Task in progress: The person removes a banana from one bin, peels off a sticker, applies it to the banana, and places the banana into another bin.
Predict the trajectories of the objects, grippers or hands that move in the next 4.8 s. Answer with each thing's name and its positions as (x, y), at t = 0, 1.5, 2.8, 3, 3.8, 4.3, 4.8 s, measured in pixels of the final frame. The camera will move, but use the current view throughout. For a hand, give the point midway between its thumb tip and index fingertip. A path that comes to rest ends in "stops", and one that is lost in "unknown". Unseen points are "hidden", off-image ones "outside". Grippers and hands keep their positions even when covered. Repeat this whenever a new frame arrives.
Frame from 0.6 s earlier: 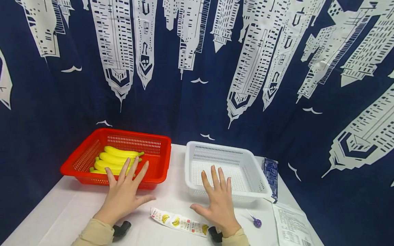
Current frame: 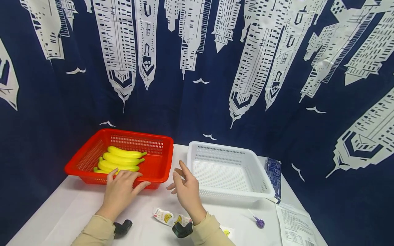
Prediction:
left hand: (149, 180) (126, 144) (119, 159) (118, 160) (123, 162) stops
right hand: (180, 166) (171, 171) stops

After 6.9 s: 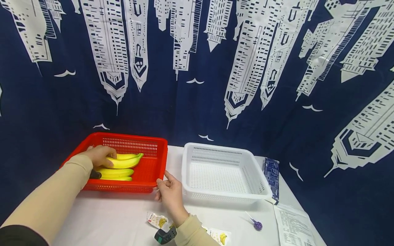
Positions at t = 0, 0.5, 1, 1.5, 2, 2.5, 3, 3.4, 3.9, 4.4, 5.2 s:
yellow banana: (122, 163) (122, 158) (134, 154) (162, 194) (166, 211) (168, 225) (167, 235) stops
white strip of banana stickers: (172, 225) (172, 225) (172, 225) (172, 225) (172, 225) (172, 225) (172, 225) (170, 237) (170, 234) (171, 228) (169, 221)
banana label sticker: (158, 220) (158, 220) (158, 220) (158, 220) (158, 220) (158, 220) (158, 220) (158, 219) (158, 216) (160, 208) (163, 203)
left hand: (119, 163) (120, 159) (133, 156) (158, 195) (163, 211) (165, 223) (163, 230) (162, 232) (162, 228) (162, 229) (164, 212)
right hand: (165, 175) (165, 175) (165, 176) (173, 192) (193, 198) (197, 199) (194, 217) (192, 226) (191, 223) (192, 217) (189, 210)

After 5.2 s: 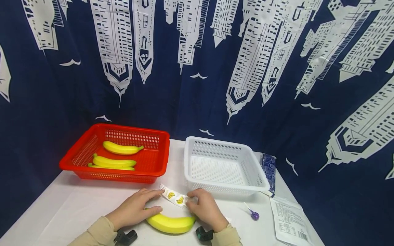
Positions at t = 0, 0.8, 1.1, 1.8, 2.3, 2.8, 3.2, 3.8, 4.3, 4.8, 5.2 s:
white strip of banana stickers: (187, 203) (185, 203) (184, 201) (187, 196) (186, 195) (183, 198) (181, 194) (178, 196) (174, 197) stops
banana label sticker: (167, 193) (175, 189) (174, 186) (174, 190) (172, 188) (171, 190) (171, 199) (165, 190) (167, 188) (169, 189) (170, 190)
left hand: (168, 201) (171, 203) (168, 199) (172, 204) (171, 201) (173, 200) (175, 203) (174, 199) stops
right hand: (191, 200) (187, 195) (185, 195) (186, 194) (186, 194) (182, 199) (176, 202) (173, 204) (174, 201) stops

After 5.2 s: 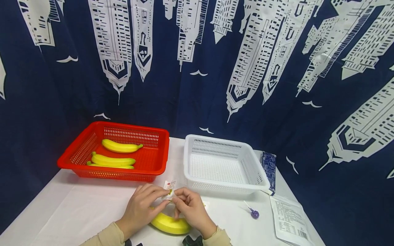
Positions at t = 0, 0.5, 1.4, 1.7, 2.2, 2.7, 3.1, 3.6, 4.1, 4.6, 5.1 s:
white strip of banana stickers: (173, 195) (172, 199) (169, 204) (170, 204) (171, 204) (172, 205) (172, 206) (172, 206) (176, 204) (178, 204) (180, 205)
banana label sticker: (170, 189) (169, 198) (168, 200) (167, 199) (166, 196) (165, 194) (167, 199) (164, 195) stops
left hand: (174, 197) (173, 199) (170, 199) (169, 198) (166, 194) (167, 193) (170, 200) (168, 193) (167, 190) (168, 191) (168, 193)
right hand: (175, 200) (172, 202) (173, 201) (173, 202) (175, 201) (178, 201) (176, 202) (176, 203) (181, 200) (184, 198) (186, 199)

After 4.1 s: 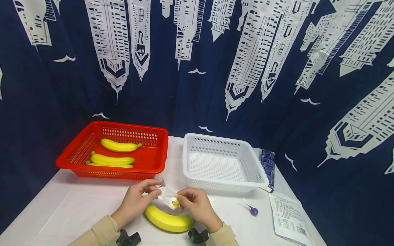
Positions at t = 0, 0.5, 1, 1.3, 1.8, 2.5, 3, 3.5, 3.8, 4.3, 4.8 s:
white strip of banana stickers: (175, 202) (177, 202) (179, 203) (181, 203) (183, 203) (185, 202) (187, 202) (189, 200) (198, 199) (202, 199) (204, 197)
banana label sticker: (162, 193) (162, 193) (162, 194) (161, 194) (161, 195) (161, 196) (161, 196) (162, 198) (157, 196) (153, 190) (163, 200)
left hand: (166, 188) (167, 190) (167, 191) (168, 190) (166, 192) (166, 193) (166, 193) (167, 194) (163, 190) (159, 186) (164, 199)
right hand: (180, 198) (183, 196) (185, 197) (186, 196) (188, 197) (190, 197) (192, 196) (193, 195) (198, 193) (196, 194) (187, 195)

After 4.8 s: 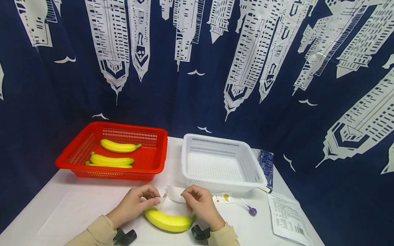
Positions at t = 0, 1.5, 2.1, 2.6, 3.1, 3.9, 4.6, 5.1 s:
yellow banana: (169, 222) (169, 222) (170, 221) (170, 213) stops
banana label sticker: (162, 200) (169, 205) (173, 200) (175, 198) (170, 202) (169, 204) (169, 207) (169, 210)
left hand: (163, 199) (168, 212) (171, 218) (174, 210) (169, 199) (168, 203) (168, 206) (167, 210)
right hand: (186, 195) (179, 204) (179, 197) (183, 194) (179, 202) (178, 202) (177, 205) (176, 211)

